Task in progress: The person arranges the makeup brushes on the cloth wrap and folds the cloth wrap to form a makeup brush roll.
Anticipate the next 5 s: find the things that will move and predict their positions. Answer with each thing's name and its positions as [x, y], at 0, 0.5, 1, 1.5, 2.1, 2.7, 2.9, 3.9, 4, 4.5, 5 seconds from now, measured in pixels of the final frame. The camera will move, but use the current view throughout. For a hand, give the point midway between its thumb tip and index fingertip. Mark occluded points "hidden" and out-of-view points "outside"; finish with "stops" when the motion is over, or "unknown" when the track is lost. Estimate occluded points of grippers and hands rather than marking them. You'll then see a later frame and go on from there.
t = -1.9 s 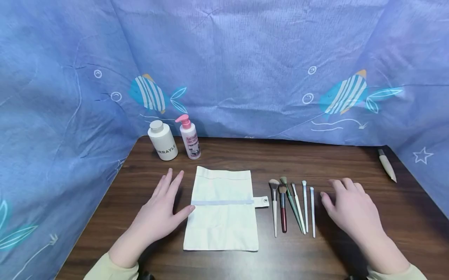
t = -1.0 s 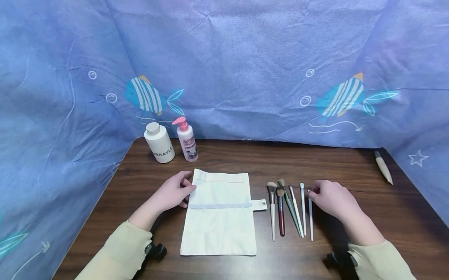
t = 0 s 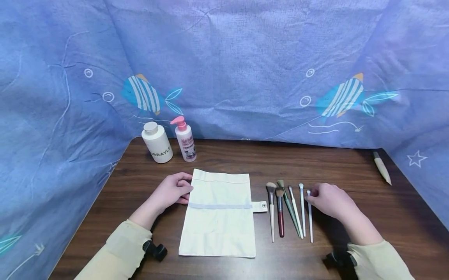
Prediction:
thin pale blue makeup brush with small head: [310, 216] [317, 218] [318, 217] [314, 214] [308, 213] [307, 210] [306, 210] [301, 210] [301, 209] [299, 209] [298, 207]
right hand: [312, 201] [312, 202] [314, 199] [309, 196] [303, 193] [302, 192] [301, 191] [299, 192] [298, 192] stops

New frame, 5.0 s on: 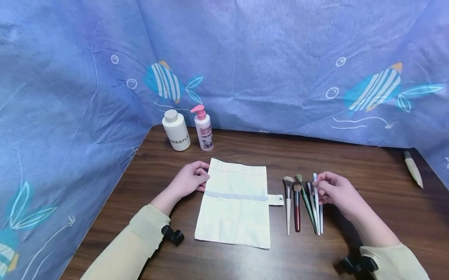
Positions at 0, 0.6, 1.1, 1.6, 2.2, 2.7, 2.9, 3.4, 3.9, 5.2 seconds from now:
thin pale blue makeup brush with small head: [316, 203] [311, 192] [309, 192] [305, 186] [300, 186] [287, 182] [282, 177] [275, 178] [271, 177] [265, 180]
right hand: [317, 184] [311, 175] [307, 173] [305, 167] [299, 167] [287, 160] [282, 157] [278, 160] [275, 160] [268, 165]

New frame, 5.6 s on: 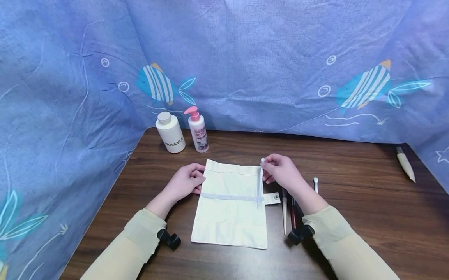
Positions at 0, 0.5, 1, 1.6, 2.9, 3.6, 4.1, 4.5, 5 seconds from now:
thin pale blue makeup brush with small head: [260, 183] [258, 192] [259, 199] [258, 203] stops
pale blue makeup brush with fluffy white head: [316, 187] [316, 187] [316, 187] [316, 187] [316, 187] [316, 187] [316, 187] [319, 205] [321, 206]
right hand: [263, 165] [259, 172] [260, 179] [260, 185] [276, 180] [313, 185] [318, 191] stops

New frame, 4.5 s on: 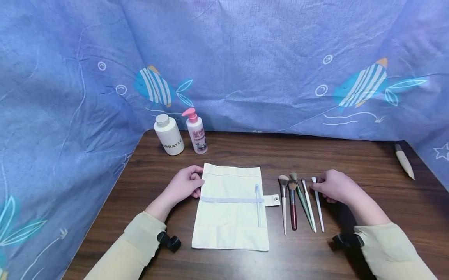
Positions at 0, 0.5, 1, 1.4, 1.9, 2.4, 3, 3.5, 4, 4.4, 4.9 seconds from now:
pale blue makeup brush with fluffy white head: [319, 204] [320, 205] [322, 200] [319, 195] [316, 193] [312, 194] [304, 195] [299, 195] [291, 194] [280, 192] [276, 191]
right hand: [317, 191] [317, 190] [318, 184] [315, 177] [311, 174] [309, 174] [305, 176] [302, 176] [295, 175] [285, 172] [279, 173]

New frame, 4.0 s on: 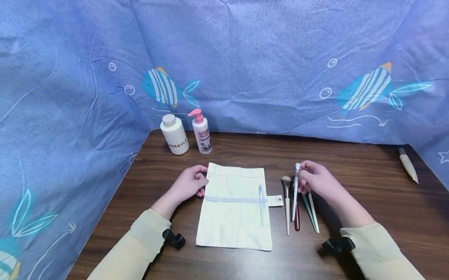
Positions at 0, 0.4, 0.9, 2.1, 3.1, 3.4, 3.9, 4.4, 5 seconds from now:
pale blue makeup brush with fluffy white head: [295, 192] [285, 190] [281, 189] [267, 184] [262, 177] [261, 177] [258, 183] [256, 189] [255, 192]
right hand: [299, 175] [289, 172] [283, 172] [268, 168] [269, 163] [266, 163] [261, 168] [258, 172] [257, 176]

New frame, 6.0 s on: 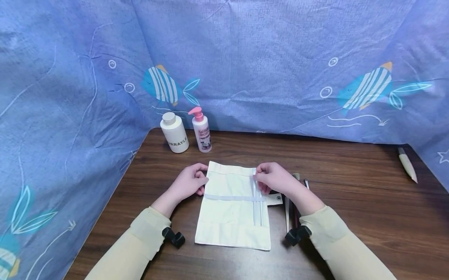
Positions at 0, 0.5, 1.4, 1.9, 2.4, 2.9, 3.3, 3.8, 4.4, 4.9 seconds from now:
thin white makeup brush with dark tip: [307, 185] [307, 185] [307, 185] [307, 185] [307, 185] [307, 185] [307, 185] [314, 207] [318, 205] [317, 204]
right hand: [256, 180] [256, 182] [259, 188] [258, 187] [273, 179] [301, 182] [310, 186] stops

